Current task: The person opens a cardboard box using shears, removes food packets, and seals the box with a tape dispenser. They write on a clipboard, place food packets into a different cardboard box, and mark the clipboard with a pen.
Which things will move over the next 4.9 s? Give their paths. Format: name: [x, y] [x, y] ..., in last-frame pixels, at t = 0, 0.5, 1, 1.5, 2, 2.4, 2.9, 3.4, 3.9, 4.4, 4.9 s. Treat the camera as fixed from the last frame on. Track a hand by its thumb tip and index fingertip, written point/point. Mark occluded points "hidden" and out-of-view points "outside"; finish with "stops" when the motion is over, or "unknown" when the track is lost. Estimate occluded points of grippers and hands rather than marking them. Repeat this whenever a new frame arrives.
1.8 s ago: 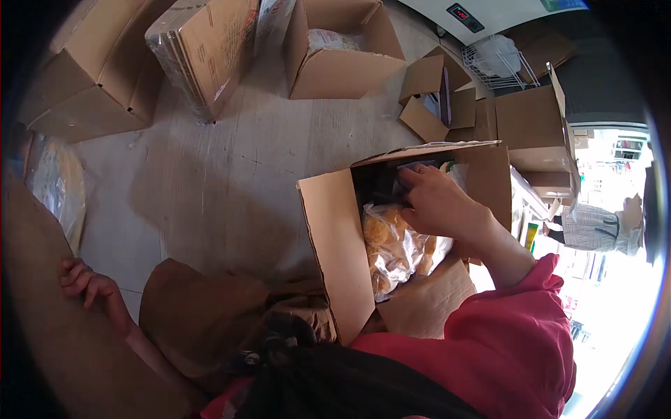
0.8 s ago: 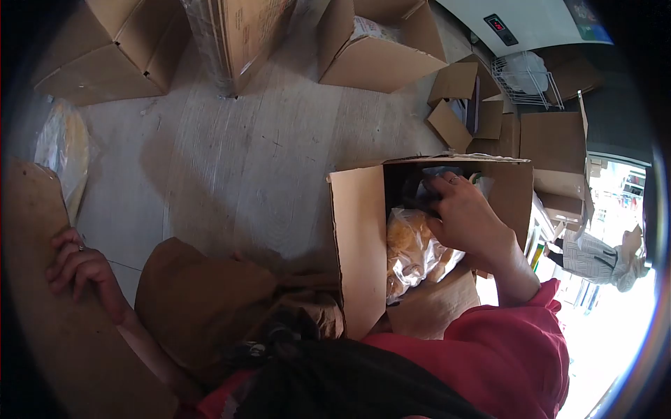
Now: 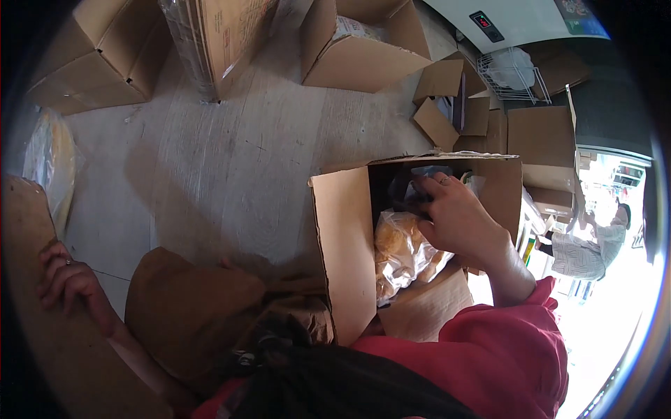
wooden clipboard with papers: [58, 325] [58, 326] [60, 335] [62, 343] [64, 350] [39, 330] [139, 229] [394, 366] [346, 338] [349, 325] [351, 335]
black pen: hidden hidden hidden [428, 169] [439, 171] [446, 204] [391, 218] [572, 296] [497, 366] [429, 353] [425, 368]
right hand: [425, 224]/[423, 209] [427, 223]/[424, 209] [434, 219]/[433, 209] [434, 196]/[417, 189] [437, 188]/[423, 176] [446, 216]/[447, 204] [406, 232]/[407, 218] [558, 315]/[568, 282] [497, 373]/[489, 367] [420, 347]/[429, 353] [414, 362]/[426, 371]

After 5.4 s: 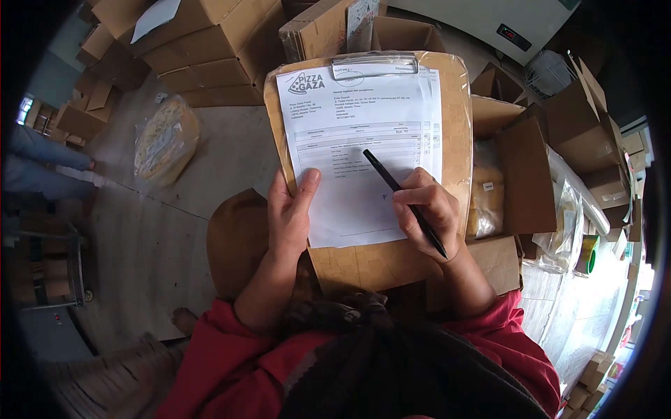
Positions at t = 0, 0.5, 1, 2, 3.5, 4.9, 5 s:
black pen: [405, 202] [407, 205] [410, 206] [435, 199] [436, 194] [401, 234] [397, 234]
left hand: [313, 172]/[313, 153] [312, 174]/[313, 154] [311, 174]/[311, 155] [311, 178]/[310, 155] [306, 173]/[309, 155] [327, 183]/[317, 160] [327, 183]/[317, 160]
right hand: [396, 201]/[399, 199] [401, 202]/[404, 200] [403, 204]/[406, 203] [433, 199]/[438, 195] [415, 209]/[417, 192] [387, 223]/[390, 222] [383, 224]/[385, 222]

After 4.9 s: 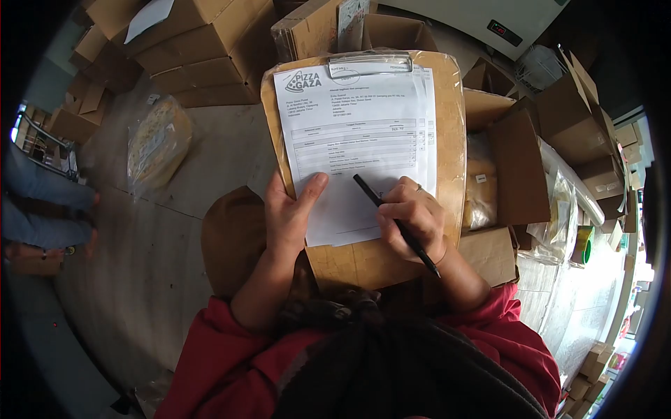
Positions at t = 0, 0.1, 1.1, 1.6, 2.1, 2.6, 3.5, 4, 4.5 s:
black pen: [396, 224] [393, 224] [441, 312] [404, 215] [402, 212] [394, 210] [393, 207] [390, 207] [488, 191]
clear bag of yellow nuggets: [480, 189] [480, 189] [480, 189] [480, 189] [480, 189] [480, 189] [480, 189] [480, 189] [463, 191]
right hand: [383, 214]/[385, 212] [378, 215]/[381, 212] [418, 332]/[420, 336] [395, 200]/[397, 196] [391, 198]/[391, 194] [381, 201]/[382, 197] [379, 201]/[379, 193] [378, 201]/[378, 192] [480, 174]/[479, 158]

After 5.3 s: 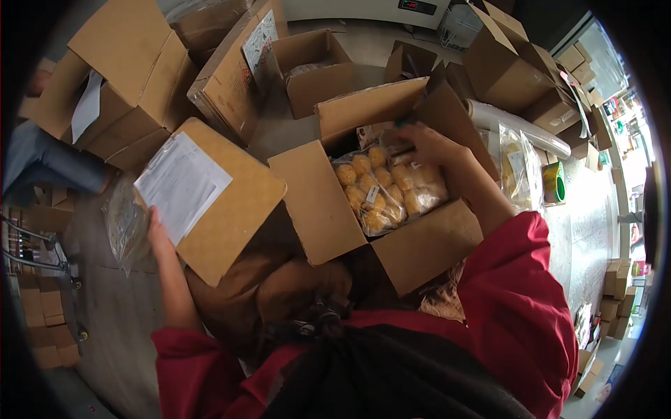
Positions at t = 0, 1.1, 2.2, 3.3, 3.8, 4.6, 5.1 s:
wooden clipboard with papers: [210, 199] [187, 273] [192, 304] [205, 297] [206, 306] [231, 276] [229, 273]
black pen: [404, 151] hidden hidden hidden [289, 143] [421, 95] hidden
clear bag of yellow nuggets: [388, 189] [370, 190] [360, 131] hidden hidden [251, 200] [251, 200]
food packet with fried chicken picture: [375, 134] [375, 134] [375, 134] [375, 134] [375, 134] [375, 134] [401, 170]
left hand: [152, 210]/[156, 206] [134, 301]/[142, 284] [175, 321]/[174, 313] [182, 318]/[186, 312] [177, 325]/[176, 313] [181, 317]/[190, 304] [180, 317]/[187, 304]
right hand: [414, 157]/[396, 138] [346, 191]/[341, 151] [404, 100]/[361, 40] [272, 182]/[270, 192] [248, 87]/[239, 139] [432, 125]/[425, 115] [398, 127]/[397, 121]

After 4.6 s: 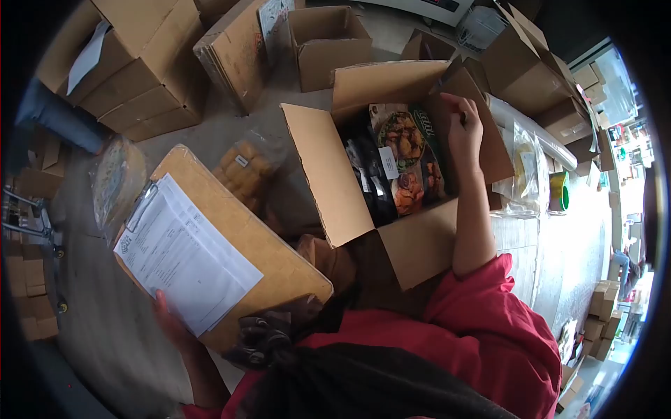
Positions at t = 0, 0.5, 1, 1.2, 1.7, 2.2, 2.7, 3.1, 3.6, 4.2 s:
wooden clipboard with papers: [215, 249] [214, 247] [201, 261] [199, 261] [200, 261] [214, 251] [216, 251] [218, 248] [199, 263] [198, 263]
black pen: [445, 75] hidden hidden hidden [465, 110] [481, 150] [494, 200] [458, 205] hidden hidden
food packet with fried chicken picture: [407, 157] [408, 155] [404, 150] [412, 150] [426, 168] [516, 161] [469, 276] [455, 278] [439, 262] [439, 262]
left hand: [156, 292]/[167, 279] [155, 292]/[164, 278] [155, 287]/[159, 273] [155, 285]/[158, 270] [153, 283]/[157, 267] [159, 285]/[171, 269] [153, 288]/[167, 272] [155, 286]/[169, 271] [153, 285]/[158, 271] [154, 284]/[159, 270]
right hand: [453, 108]/[447, 97] [412, 110]/[411, 104] [408, 115]/[407, 93] [430, 108]/[421, 92] [464, 136]/[461, 122] [581, 156]/[574, 147] [490, 231]/[497, 220] [457, 234]/[457, 226] [387, 127]/[384, 115] [396, 120]/[389, 107]

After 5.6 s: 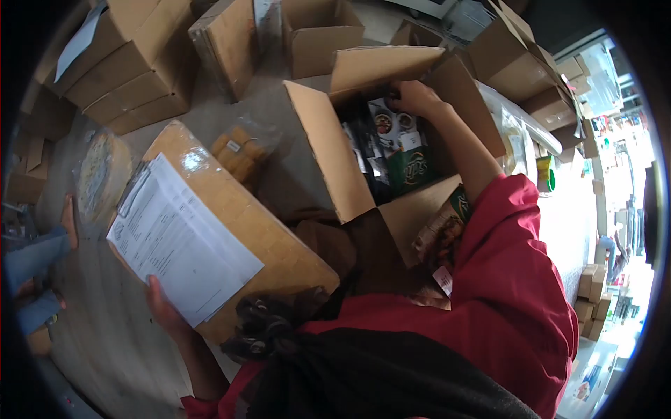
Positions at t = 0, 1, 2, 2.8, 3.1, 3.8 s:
wooden clipboard with papers: [215, 236] [196, 252] [203, 238] [194, 250] stops
black pen: [392, 96] [398, 93] [400, 82] stops
right hand: [395, 104]/[397, 90] [399, 101]/[396, 89] [402, 88]/[404, 94] [407, 88]/[403, 88] stops

